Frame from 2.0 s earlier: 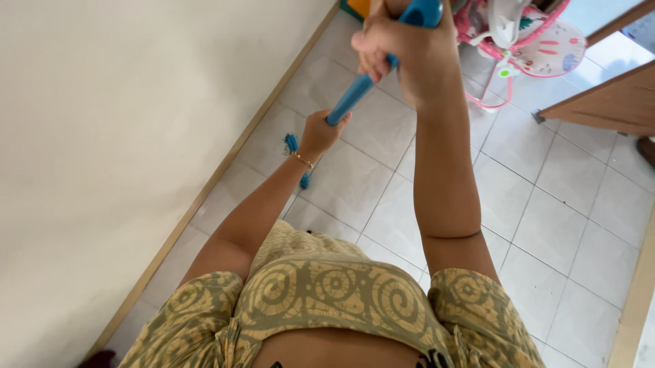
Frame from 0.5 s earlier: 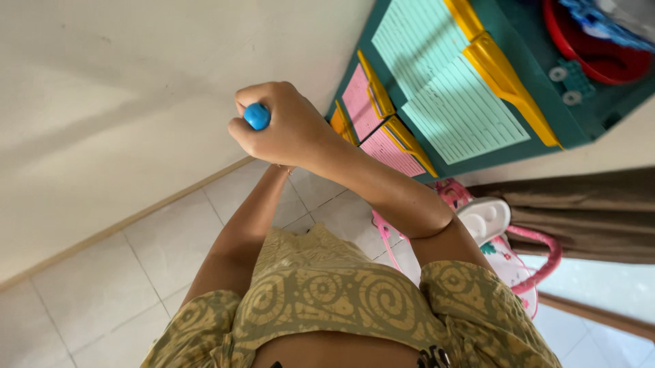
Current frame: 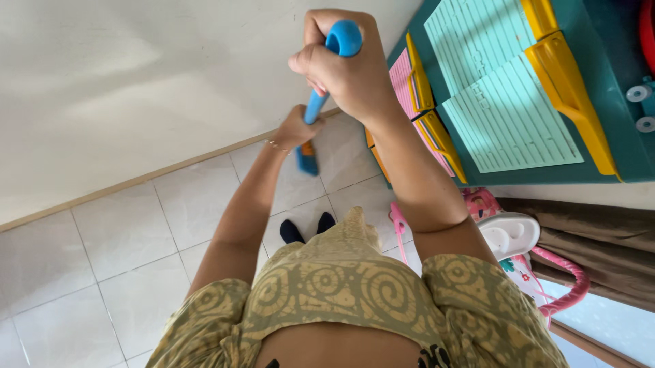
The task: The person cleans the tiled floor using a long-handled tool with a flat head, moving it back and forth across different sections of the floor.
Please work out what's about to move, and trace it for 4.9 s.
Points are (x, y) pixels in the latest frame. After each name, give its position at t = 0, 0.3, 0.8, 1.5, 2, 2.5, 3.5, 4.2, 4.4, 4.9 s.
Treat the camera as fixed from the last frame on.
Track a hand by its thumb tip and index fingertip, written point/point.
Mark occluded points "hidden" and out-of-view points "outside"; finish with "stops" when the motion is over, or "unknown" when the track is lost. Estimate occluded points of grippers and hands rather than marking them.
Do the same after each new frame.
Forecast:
blue long-handled broom: (311, 116) (249, 137) (277, 132) (312, 135) (254, 148) (277, 137) (301, 137) (320, 129) (299, 149) (263, 183)
left hand: (324, 122)/(317, 128) (266, 139)/(257, 146) (339, 130)/(333, 131) (332, 125)/(325, 123) (273, 142)/(266, 144) (335, 131)/(329, 133) (331, 134)/(327, 117) (338, 125)/(328, 123) (335, 136)/(331, 127) (271, 175)/(263, 180)
right hand: (300, 64)/(326, 73) (234, 86)/(258, 93) (211, 119)/(237, 124) (241, 89)/(273, 97) (214, 94)/(242, 103) (194, 138)/(218, 141) (223, 122)/(247, 127) (277, 62)/(291, 81) (228, 143)/(256, 146) (277, 134)/(293, 147)

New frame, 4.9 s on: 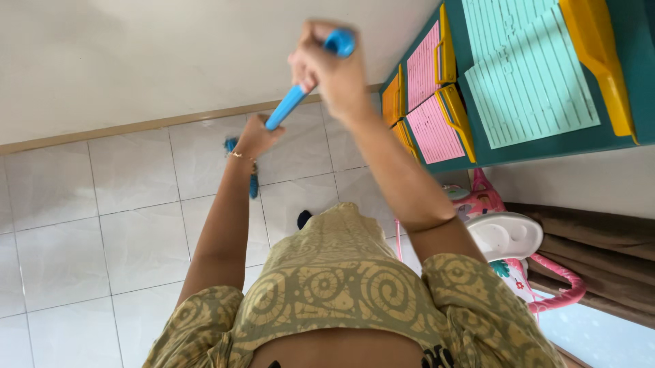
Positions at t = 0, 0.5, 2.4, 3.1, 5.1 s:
blue long-handled broom: (273, 123) (330, 135) (342, 140) (362, 128) (348, 185)
left hand: (282, 129)/(273, 133) (363, 135)/(361, 122) (374, 135)/(373, 121) (369, 133)/(358, 136) (361, 168)/(354, 174)
right hand: (297, 46)/(310, 63) (266, 104)/(289, 111) (279, 107)/(306, 108) (364, 66)/(376, 86) (323, 145)/(334, 158)

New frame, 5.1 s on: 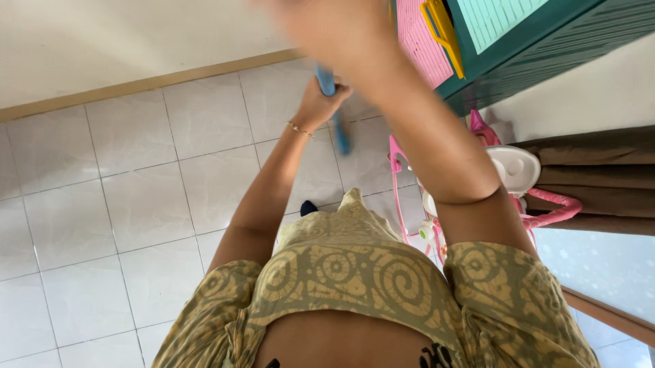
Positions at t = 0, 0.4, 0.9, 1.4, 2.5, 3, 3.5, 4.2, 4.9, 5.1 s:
blue long-handled broom: (329, 90) (321, 101) (330, 97) (313, 107) (318, 105) (341, 96) (285, 124) (349, 147) (288, 188) (334, 147)
left hand: (348, 90)/(342, 98) (337, 106)/(331, 106) (344, 105)/(335, 110) (325, 115)/(319, 117) (333, 111)/(329, 111) (356, 104)/(343, 107) (298, 130)/(291, 132) (357, 133)/(353, 139) (295, 172)/(288, 175) (348, 155)/(343, 159)
right hand: outside/(298, 17) (267, 28)/(284, 41) unknown

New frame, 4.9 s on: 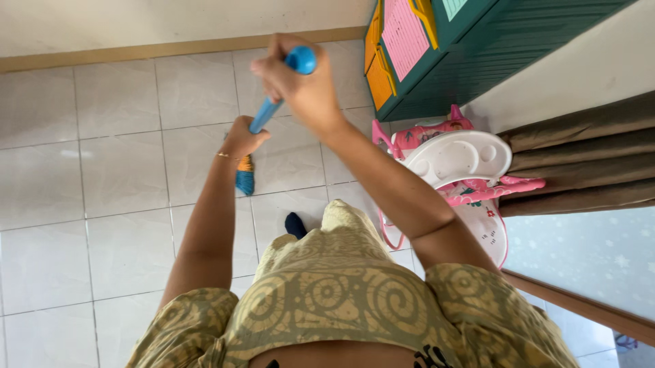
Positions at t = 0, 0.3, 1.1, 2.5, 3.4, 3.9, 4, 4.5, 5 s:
blue long-handled broom: (256, 127) (309, 108) (284, 119) (306, 133) (305, 131) (289, 127) (324, 123) (272, 142) (331, 164)
left hand: (270, 132)/(263, 135) (323, 118)/(317, 122) (291, 129)/(280, 135) (338, 135)/(330, 138) (336, 132)/(329, 133) (299, 134)/(289, 139) (338, 132)/(329, 136) (286, 150)/(276, 153) (340, 160)/(331, 165)

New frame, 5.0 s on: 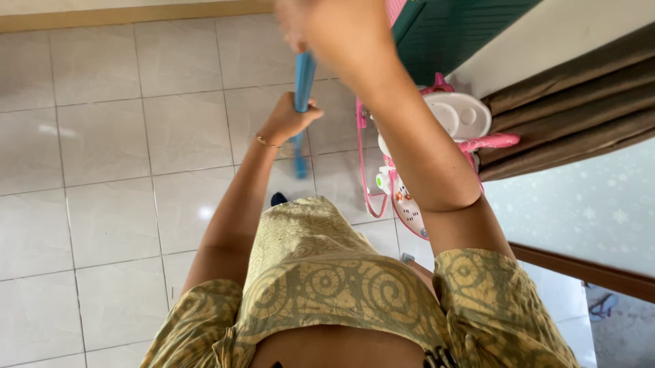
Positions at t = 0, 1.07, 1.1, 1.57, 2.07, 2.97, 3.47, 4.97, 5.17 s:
blue long-handled broom: (301, 105) (318, 134) (320, 134) (257, 145) (314, 149) (304, 148) (252, 172) (330, 219) (309, 231)
left hand: (316, 113)/(307, 119) (331, 133)/(319, 138) (338, 134)/(326, 138) (272, 144)/(266, 147) (333, 140)/(327, 132) (322, 145)/(310, 152) (268, 167)/(262, 165) (341, 194)/(332, 194) (341, 197)/(341, 183)
right hand: outside/(301, 7) (245, 78)/(264, 96) (245, 78)/(264, 96) (250, 81)/(258, 93) (239, 97)/(254, 112) (243, 94)/(259, 110) (234, 119)/(249, 139) (302, 222)/(318, 236) (241, 258)/(267, 264)

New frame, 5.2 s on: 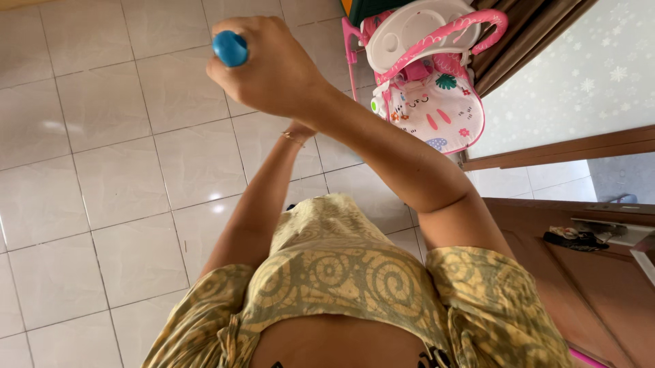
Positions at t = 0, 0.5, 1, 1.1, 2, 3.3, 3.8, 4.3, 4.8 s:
blue long-handled broom: (299, 110) (246, 129) (299, 108) (297, 109) (301, 115) (271, 126) (315, 146) (314, 177) (363, 179)
left hand: (334, 104)/(333, 90) (258, 132)/(252, 136) (334, 109)/(332, 98) (324, 112)/(322, 103) (339, 114)/(336, 104) (292, 131)/(286, 125) (323, 140)/(316, 144) (318, 168)/(312, 169) (364, 173)/(354, 174)
right hand: (219, 60)/(245, 65) (268, 57)/(282, 69) (199, 53)/(230, 58) (197, 46)/(227, 52) (216, 71)/(241, 75) (227, 49)/(252, 58) (341, 69)/(353, 95) (307, 136)/(332, 155) (458, 107)/(451, 133)

